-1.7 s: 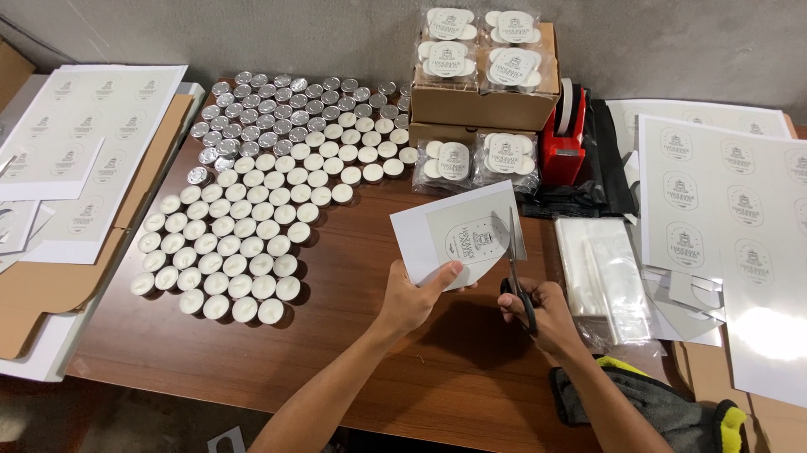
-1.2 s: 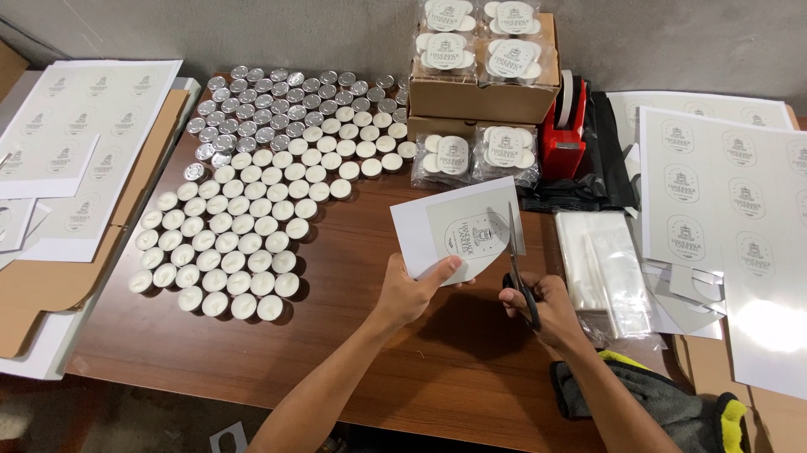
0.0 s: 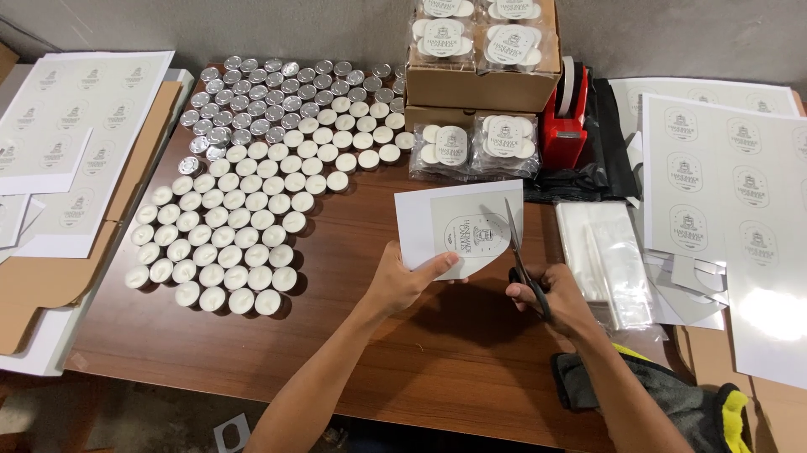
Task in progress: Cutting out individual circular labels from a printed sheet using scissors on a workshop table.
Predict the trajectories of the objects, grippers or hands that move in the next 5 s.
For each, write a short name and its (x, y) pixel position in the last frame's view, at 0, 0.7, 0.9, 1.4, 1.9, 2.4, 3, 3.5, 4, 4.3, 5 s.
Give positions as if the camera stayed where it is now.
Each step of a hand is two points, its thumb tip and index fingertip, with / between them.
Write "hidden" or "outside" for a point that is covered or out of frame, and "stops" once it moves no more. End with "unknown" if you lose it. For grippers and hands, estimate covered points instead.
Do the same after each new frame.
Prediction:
black-handled scissors: (520, 266) (522, 266) (524, 267) (518, 271) (502, 272) (492, 273) (496, 274) (496, 275) (497, 278) stops
printed label paper piece: (469, 230) (469, 236) (469, 236) (463, 237) (452, 222) (439, 230) (442, 229) (439, 229) stops
left hand: (457, 255)/(458, 242) (454, 256)/(456, 243) (455, 260)/(455, 248) (447, 260)/(446, 254) (469, 275)/(471, 235) (465, 257)/(465, 239) (461, 259)/(461, 240) (461, 258)/(463, 245) (456, 259)/(457, 256) (451, 266)/(454, 263) (451, 269)/(454, 266)
right hand: (501, 284)/(516, 305) (507, 290)/(523, 308) (507, 292)/(525, 308) (502, 295)/(522, 310) (483, 291)/(507, 307) (475, 297)/(491, 308) (477, 296)/(502, 309) (477, 298)/(497, 315) (481, 301)/(504, 320) (482, 305)/(506, 321) (482, 307)/(505, 323)

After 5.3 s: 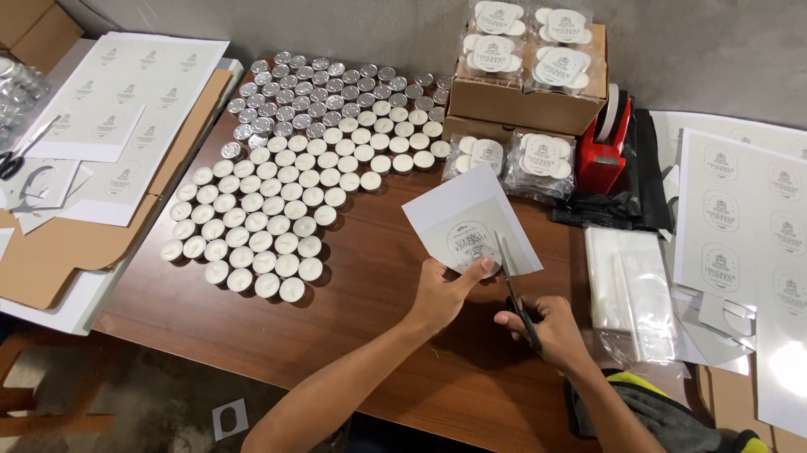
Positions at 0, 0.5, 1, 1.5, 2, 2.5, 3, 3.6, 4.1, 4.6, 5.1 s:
printed label paper piece: (472, 235) (470, 239) (471, 242) (474, 244) (479, 249) (482, 251) (484, 252) (488, 256) (482, 256) stops
left hand: (495, 258)/(493, 264) (490, 256)/(492, 261) (491, 261)/(492, 270) (496, 266)/(496, 274) (503, 269)/(503, 276) (506, 273)/(506, 280) (506, 276)/(507, 279) (507, 283)/(508, 283) (492, 271)/(490, 274) (501, 264)/(497, 268) (500, 265)/(494, 274)
right hand: (493, 315)/(514, 334) (491, 318)/(510, 335) (492, 316)/(514, 337) (495, 314)/(514, 335) (496, 315)/(512, 333) (495, 311)/(512, 331) (497, 310)/(515, 332) (499, 313)/(524, 335) (498, 313)/(520, 334) (499, 328)/(523, 344) (505, 327)/(528, 344)

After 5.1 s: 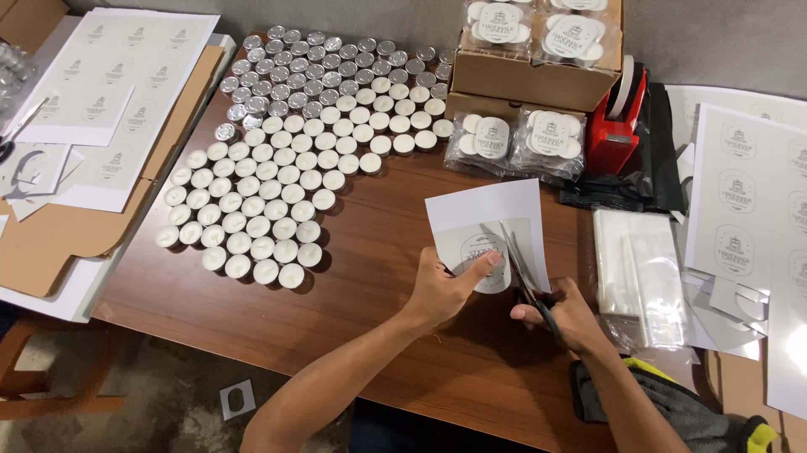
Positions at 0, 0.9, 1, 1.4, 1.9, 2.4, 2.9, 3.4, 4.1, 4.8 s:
black-handled scissors: (526, 284) (507, 283) (516, 288) (516, 283) (522, 285) (526, 287) (527, 288) (525, 288) (526, 291) (527, 277)
printed label paper piece: (484, 245) (449, 219) (437, 211) (462, 228) (485, 247) (487, 256) (488, 258) (486, 260) (485, 261) (490, 240)
left hand: (505, 250)/(499, 259) (459, 221)/(468, 224) (446, 211)/(451, 204) (474, 232)/(465, 251) (492, 265)/(493, 258) (496, 270)/(498, 262) (495, 272)/(499, 264) (498, 270)/(503, 260) (492, 274)/(498, 265) (501, 256)/(502, 260)

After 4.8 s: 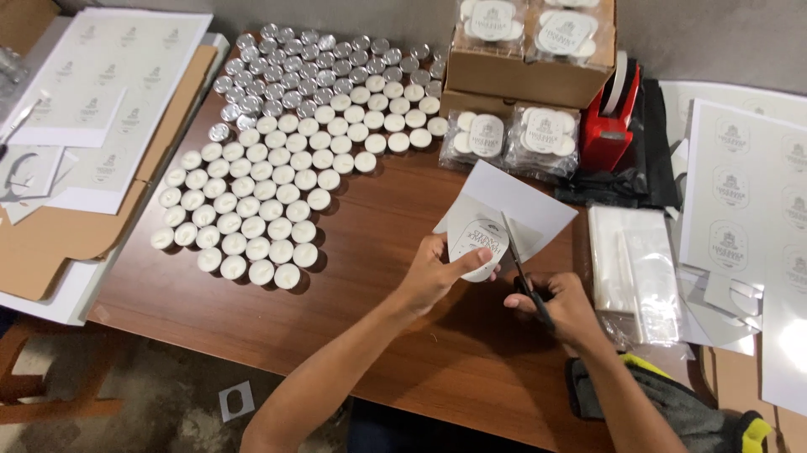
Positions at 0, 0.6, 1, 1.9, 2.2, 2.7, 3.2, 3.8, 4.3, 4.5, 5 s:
black-handled scissors: (522, 274) (505, 279) (506, 278) (513, 278) (514, 280) (515, 279) (516, 280) (516, 280) (516, 281) (516, 282) (510, 276)
printed label paper piece: (484, 238) (451, 222) (454, 223) (467, 244) (466, 245) (469, 249) (468, 252) (467, 255) (467, 259) (467, 259) (469, 242)
left hand: (495, 254)/(496, 258) (460, 219)/(467, 222) (467, 226)/(465, 218) (488, 251)/(489, 251) (489, 250)/(487, 252) (488, 254)/(487, 253) (489, 259)/(488, 258) (487, 263)/(484, 262) (491, 268)/(487, 267) (491, 272)/(488, 268) (492, 245)/(479, 257)
right hand: (502, 300)/(530, 316) (499, 311)/(520, 328) (503, 310)/(521, 332) (498, 308)/(534, 317) (499, 309)/(519, 321) (501, 312)/(525, 323) (503, 313)/(528, 321) (504, 313)/(530, 322) (502, 316)/(530, 322) (504, 318)/(531, 323) (493, 298)/(510, 315)

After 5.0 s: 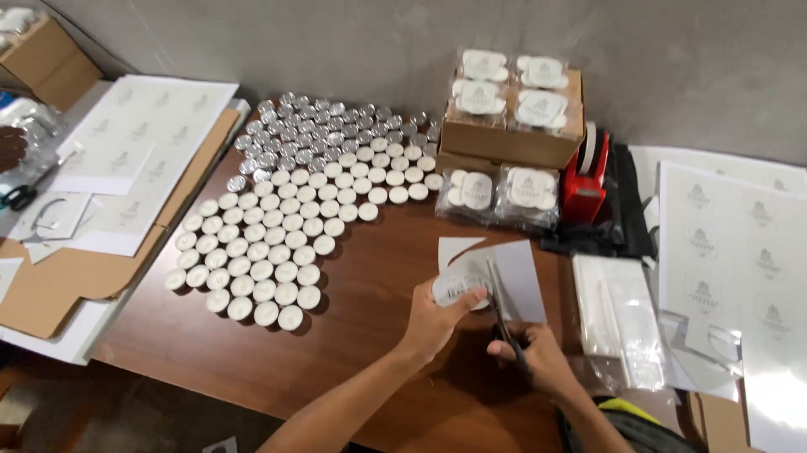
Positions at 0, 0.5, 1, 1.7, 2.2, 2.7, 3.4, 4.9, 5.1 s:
printed label paper piece: (462, 288) (451, 276) (444, 275) (460, 288) (460, 289) (461, 293) (460, 297) (454, 311) (453, 311)
left hand: (483, 290)/(471, 302) (472, 280)/(475, 277) (468, 275)/(468, 276) (485, 299)/(483, 304) (483, 299)/(481, 309) (485, 302)/(482, 309) (483, 310)/(482, 309) (469, 334)/(463, 327) (467, 333)/(463, 325)
right hand: (486, 342)/(503, 359) (492, 345)/(514, 362) (508, 345)/(521, 373) (494, 344)/(508, 363) (492, 344)/(514, 359) (495, 347)/(517, 360) (499, 349)/(521, 358) (501, 366)/(532, 365) (499, 364)/(533, 365)

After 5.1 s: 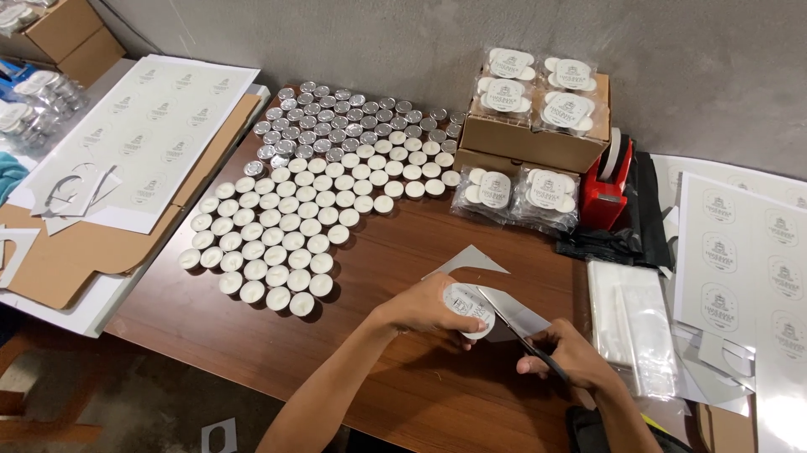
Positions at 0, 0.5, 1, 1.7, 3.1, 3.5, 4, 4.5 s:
black-handled scissors: (521, 336) (517, 322) stops
printed label paper piece: (469, 308) (478, 276) (474, 279) (476, 283) stops
left hand: (483, 331)/(478, 323) (500, 285)/(498, 295) (498, 293)/(496, 300) (500, 298)/(499, 303) (497, 296)/(492, 306) stops
right hand: (510, 365)/(544, 368) (500, 343)/(530, 360) (504, 349)/(527, 361) (504, 350)/(525, 364) (502, 344)/(535, 342) (500, 344)/(536, 350) (503, 343)/(534, 334) (499, 345)/(530, 355)

